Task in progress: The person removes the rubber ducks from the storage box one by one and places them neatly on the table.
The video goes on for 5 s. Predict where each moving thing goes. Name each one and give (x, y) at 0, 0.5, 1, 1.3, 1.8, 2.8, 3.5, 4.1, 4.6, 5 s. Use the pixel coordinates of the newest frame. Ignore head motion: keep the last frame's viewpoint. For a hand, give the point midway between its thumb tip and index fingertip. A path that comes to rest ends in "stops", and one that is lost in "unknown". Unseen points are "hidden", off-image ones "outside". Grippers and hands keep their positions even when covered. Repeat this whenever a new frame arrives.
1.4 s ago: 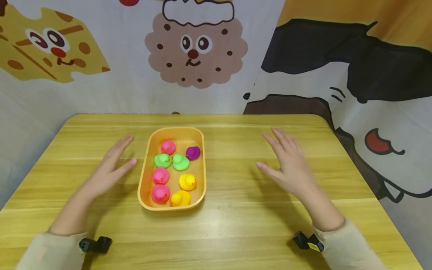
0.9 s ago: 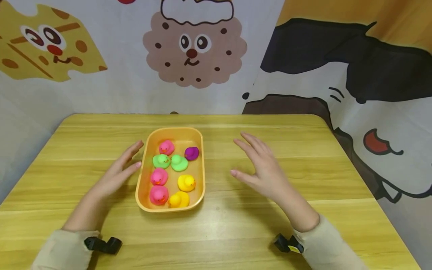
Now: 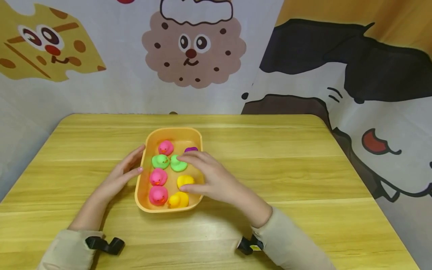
pink rubber duck: (159, 196) (159, 196) (159, 196) (159, 196) (159, 197) (160, 193) (176, 170) (195, 154) (211, 146) (217, 146)
right hand: (178, 174) (162, 183) (156, 192) (154, 197) (155, 200) (157, 193) (174, 171) (193, 154) (211, 145) (217, 144)

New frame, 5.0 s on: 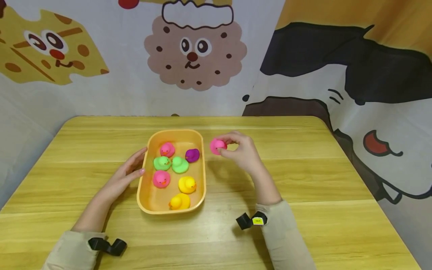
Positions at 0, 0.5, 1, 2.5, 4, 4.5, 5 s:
pink rubber duck: (218, 147) (218, 151) (219, 153) stops
right hand: (218, 145) (219, 150) (220, 153) (216, 150) (192, 176) (188, 181) (189, 185)

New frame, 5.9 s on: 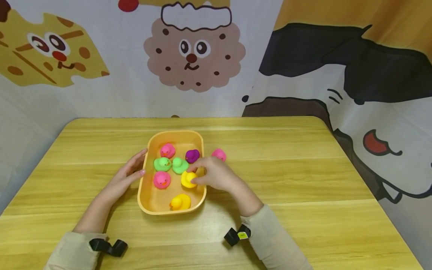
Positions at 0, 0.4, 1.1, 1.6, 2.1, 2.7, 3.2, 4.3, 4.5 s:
yellow rubber duck: (189, 179) (191, 172) (202, 157) (215, 151) (225, 149) (233, 151) (234, 153) stops
right hand: (190, 177) (193, 170) (204, 156) (217, 150) (228, 148) (236, 149) (236, 152) (236, 154) (235, 150)

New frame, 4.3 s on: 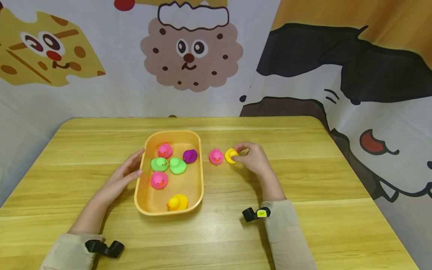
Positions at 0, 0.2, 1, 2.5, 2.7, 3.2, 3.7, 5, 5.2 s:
yellow rubber duck: (178, 202) (178, 202) (178, 202) (178, 202) (178, 202) (176, 202) (176, 202) (179, 185) (182, 180)
right hand: (234, 154) (233, 151) (208, 155) (171, 196) (170, 200) (172, 204) (171, 206) (176, 186) (181, 181)

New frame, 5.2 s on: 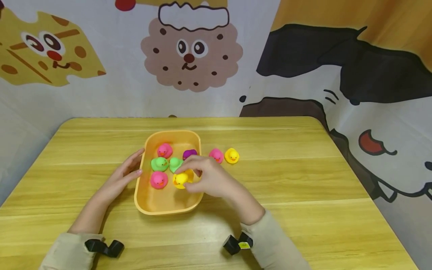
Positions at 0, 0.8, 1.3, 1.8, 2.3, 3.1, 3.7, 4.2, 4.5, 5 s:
yellow rubber duck: (182, 179) (213, 165) (227, 158) (238, 152) (245, 149) (248, 151) (248, 155) stops
right hand: (181, 181) (214, 166) (229, 160) (242, 153) (248, 150) (252, 152) (251, 156) (251, 157) (251, 155) (243, 146)

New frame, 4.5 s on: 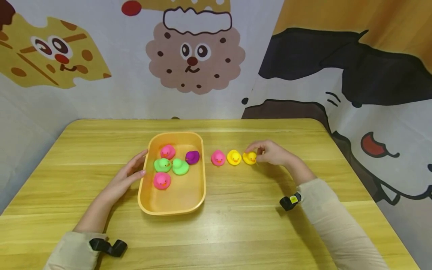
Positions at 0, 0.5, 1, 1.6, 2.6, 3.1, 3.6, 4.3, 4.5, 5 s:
pink rubber duck: (162, 181) (162, 181) (162, 181) (162, 181) (162, 181) (162, 181) (162, 181) (162, 180) (164, 177) (169, 172)
right hand: (253, 156) (245, 147) (224, 153) (189, 166) (163, 178) (161, 179) (159, 181) (160, 178) (161, 176) (168, 171)

